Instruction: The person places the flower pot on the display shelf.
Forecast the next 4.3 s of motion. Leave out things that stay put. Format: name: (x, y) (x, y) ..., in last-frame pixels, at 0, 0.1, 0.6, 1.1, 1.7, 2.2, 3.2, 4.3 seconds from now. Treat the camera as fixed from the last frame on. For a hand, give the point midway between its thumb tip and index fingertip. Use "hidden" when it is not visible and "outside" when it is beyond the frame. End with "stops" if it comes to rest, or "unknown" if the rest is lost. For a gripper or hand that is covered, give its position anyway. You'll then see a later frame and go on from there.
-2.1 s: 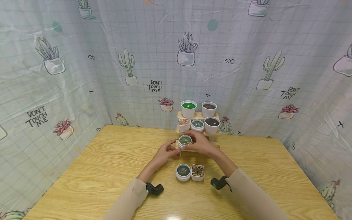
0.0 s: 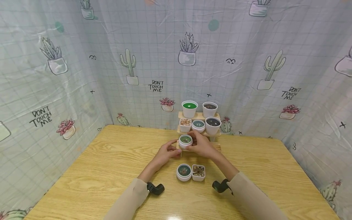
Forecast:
right hand: (185, 141) (186, 141) (187, 142) (196, 147) (199, 156) (196, 164) (196, 171) (196, 173)

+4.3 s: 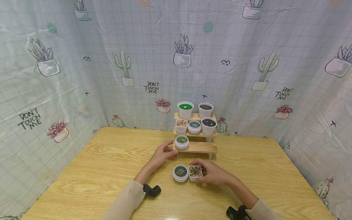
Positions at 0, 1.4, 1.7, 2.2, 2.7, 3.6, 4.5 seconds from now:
square white pot with brown pebbles: (195, 173) (196, 172) (197, 170) (197, 169) (198, 167) (197, 152) (197, 140)
right hand: (191, 174) (192, 173) (193, 171) (193, 170) (193, 167) (193, 152) (193, 140)

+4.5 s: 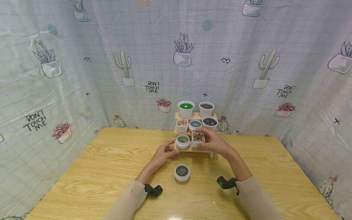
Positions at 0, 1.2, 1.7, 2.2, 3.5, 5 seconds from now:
right hand: (194, 139) (194, 139) (194, 141) (196, 142) (197, 142) (203, 145)

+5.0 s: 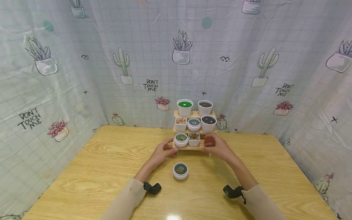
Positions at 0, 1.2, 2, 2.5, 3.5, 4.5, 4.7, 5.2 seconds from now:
round white pot with dark teal filling: (180, 171) (180, 171) (180, 171) (181, 171) (182, 173) (182, 171) (183, 169) (186, 166)
right hand: (202, 144) (187, 159) (180, 166) (178, 170) (178, 174) (178, 172) (179, 171) (182, 166)

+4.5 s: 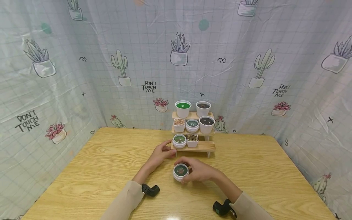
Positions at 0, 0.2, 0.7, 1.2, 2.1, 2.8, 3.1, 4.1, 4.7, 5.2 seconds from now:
round white pot with dark teal filling: (181, 172) (182, 171) (185, 167) (188, 163) (194, 158) (198, 153) (201, 151) (207, 146) (209, 144) (208, 142)
right hand: (176, 173) (177, 172) (181, 167) (184, 165) (189, 158) (195, 153) (197, 151) (205, 146) (206, 144) (206, 142)

